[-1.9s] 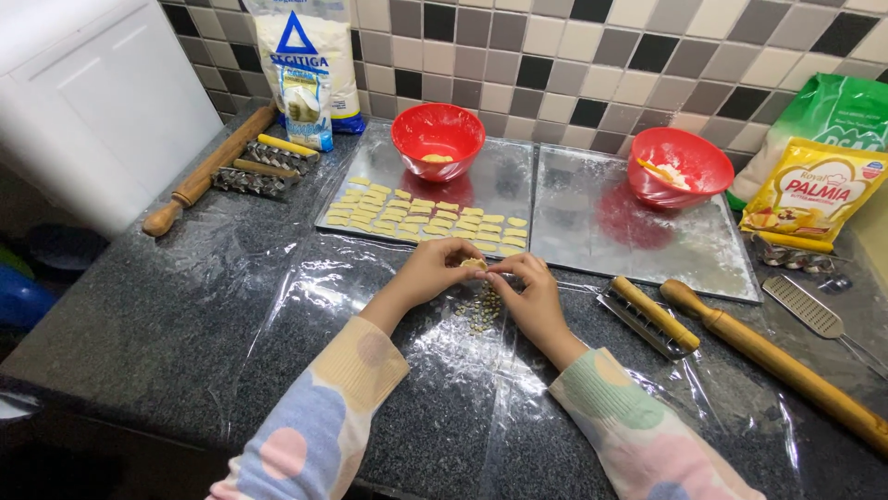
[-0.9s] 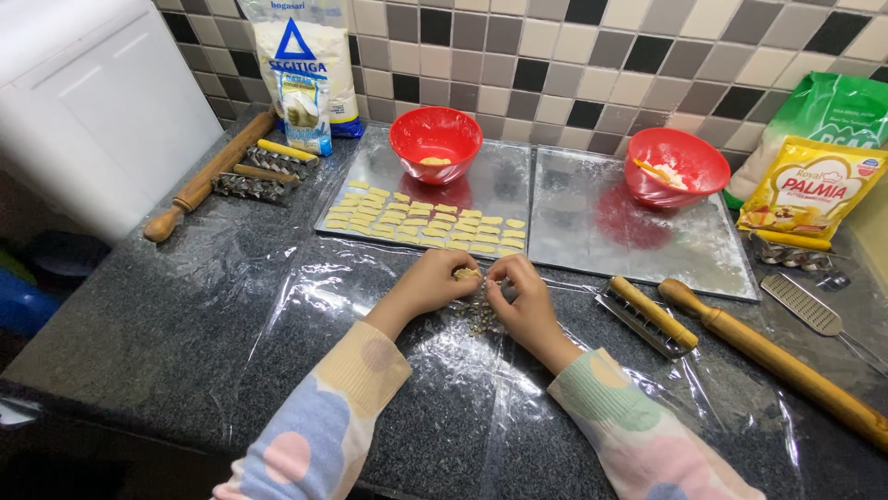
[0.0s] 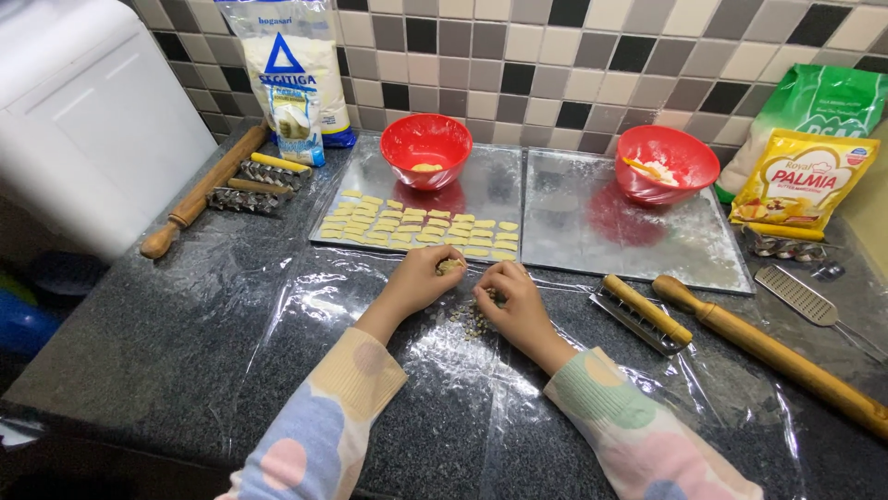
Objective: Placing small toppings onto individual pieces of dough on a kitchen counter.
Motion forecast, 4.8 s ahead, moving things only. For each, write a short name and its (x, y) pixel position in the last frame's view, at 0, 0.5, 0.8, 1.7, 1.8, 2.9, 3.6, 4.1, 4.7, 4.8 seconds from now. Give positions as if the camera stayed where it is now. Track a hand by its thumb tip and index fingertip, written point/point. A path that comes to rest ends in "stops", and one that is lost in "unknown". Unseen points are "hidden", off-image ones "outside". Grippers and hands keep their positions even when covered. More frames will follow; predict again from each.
right hand: (475, 289)/(480, 293) (483, 280)/(487, 288) (476, 287)/(480, 287) (466, 309)/(461, 307) (471, 309)/(463, 310) (480, 279)/(479, 273) (481, 277)/(481, 276) (479, 283)/(484, 281) stops

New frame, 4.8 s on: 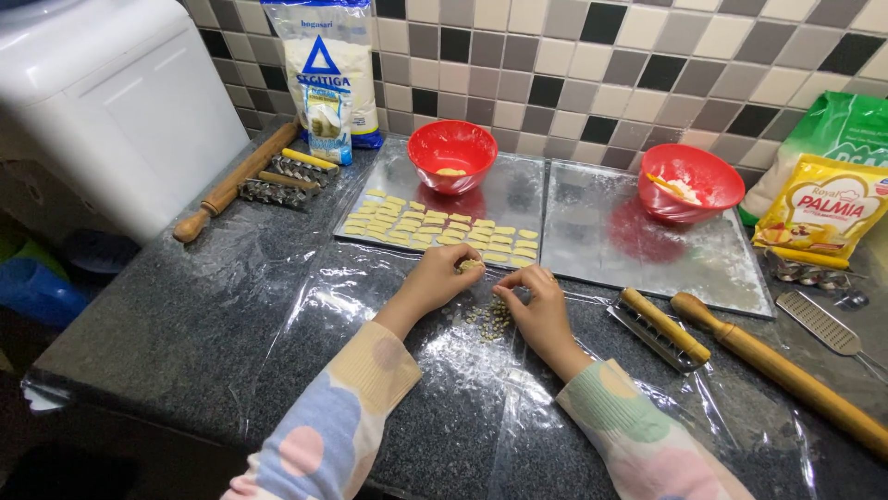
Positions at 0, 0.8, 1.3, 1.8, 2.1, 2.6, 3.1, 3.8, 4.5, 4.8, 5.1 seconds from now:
left hand: (481, 273)/(480, 264) (481, 274)/(480, 265) (480, 275)/(479, 265) (480, 274)/(478, 264) (480, 274)/(479, 264) (491, 284)/(492, 267) (494, 288)/(493, 273) (474, 265)/(474, 255) stops
right hand: (495, 288)/(502, 288) (480, 304)/(482, 302) (484, 305)/(485, 308) (498, 312)/(479, 305) (503, 303)/(486, 288) (501, 282)/(500, 276) (500, 285)/(500, 282) (507, 280)/(503, 280) (500, 282)/(502, 281) (503, 283)/(494, 275) (491, 295)/(491, 292)

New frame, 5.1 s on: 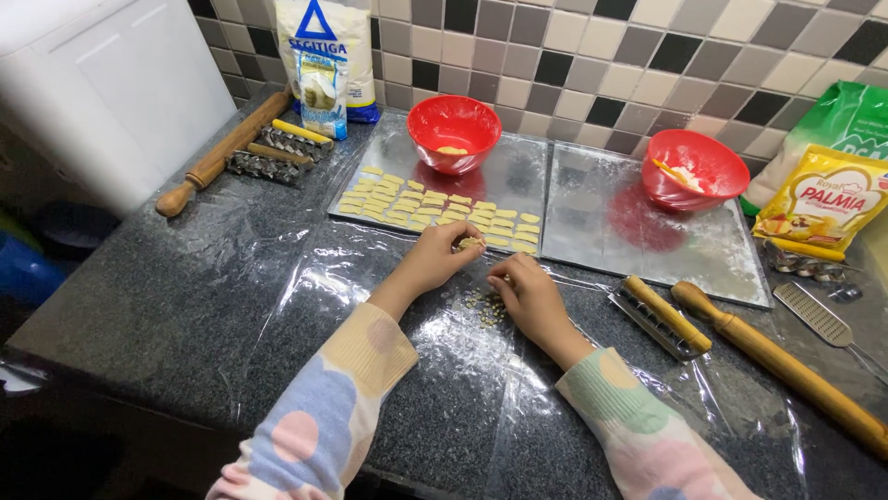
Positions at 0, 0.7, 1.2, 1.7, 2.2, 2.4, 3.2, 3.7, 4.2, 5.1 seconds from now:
small yellow dough piece: (470, 242) (472, 245) (484, 248) (488, 257) (484, 257) (487, 258) (475, 249) (472, 245) (463, 236) (466, 236)
left hand: (480, 251)/(481, 239) (482, 255)/(484, 241) (494, 259)/(495, 243) (498, 265)/(498, 257) (497, 265)/(499, 258) (500, 266)/(499, 257) (490, 254)/(487, 247) (484, 251)/(482, 244) (477, 239)/(472, 233) (481, 236)/(474, 239)
right hand: (491, 280)/(491, 277) (503, 289)/(484, 285) (500, 261)/(498, 253) (502, 261)/(503, 257) (503, 264)/(504, 261) (505, 262)/(506, 260) (520, 255)/(505, 252) (508, 274)/(490, 272) (502, 268)/(468, 264) (519, 434)/(488, 409)

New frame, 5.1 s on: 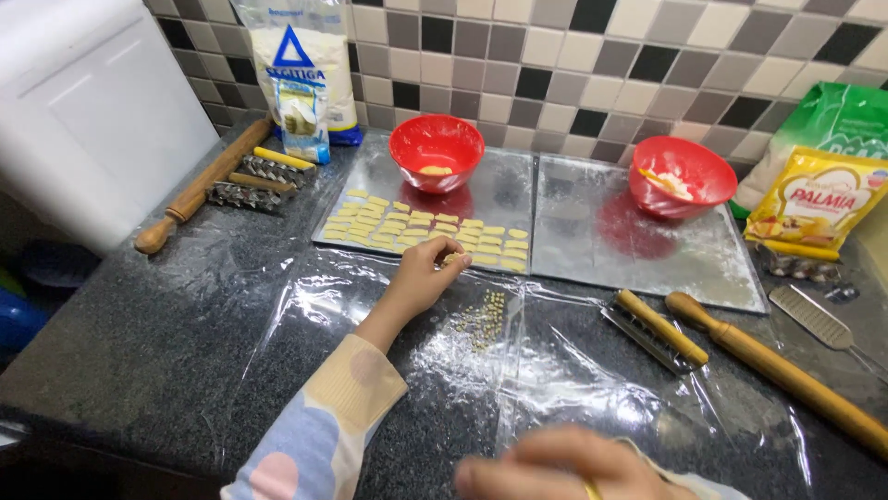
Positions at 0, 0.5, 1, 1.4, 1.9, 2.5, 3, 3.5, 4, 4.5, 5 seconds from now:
small yellow dough piece: (454, 258) (464, 265) (496, 284) (495, 290) (489, 293) (441, 258) (449, 263) (452, 264) (453, 265) (460, 266) (468, 271)
left hand: (468, 258)/(462, 261) (478, 270)/(473, 263) (506, 294)/(504, 280) (502, 305)/(499, 286) (501, 301)/(503, 294) (453, 261)/(451, 256) (461, 264)/(460, 260) (461, 265)/(461, 262) (461, 268)/(461, 264) (469, 271)/(470, 264) (474, 272)/(479, 264)
right hand: (507, 487)/(472, 460) (543, 316)/(525, 309) (533, 291)/(526, 282) (509, 296)/(509, 290) (508, 300)/(508, 300) (509, 299)/(514, 301) (515, 290)/(510, 293) (508, 281)/(502, 274) (482, 302)/(479, 300) (504, 297)/(489, 290) (499, 292)/(491, 283)

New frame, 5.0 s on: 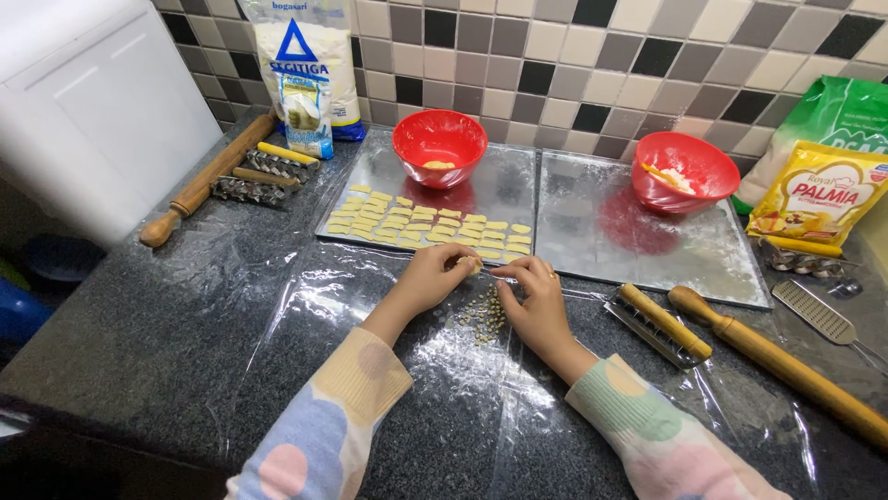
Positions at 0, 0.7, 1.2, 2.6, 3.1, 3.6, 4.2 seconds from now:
left hand: (475, 264)/(480, 256) (490, 284)/(489, 266) (485, 281)/(486, 274) (478, 270)/(478, 263) stops
right hand: (500, 284)/(492, 274) (494, 281)/(495, 277) (494, 283)/(495, 283) (495, 280)/(500, 287) (493, 282)/(497, 285) (489, 289)/(488, 284) (507, 299)/(486, 293)

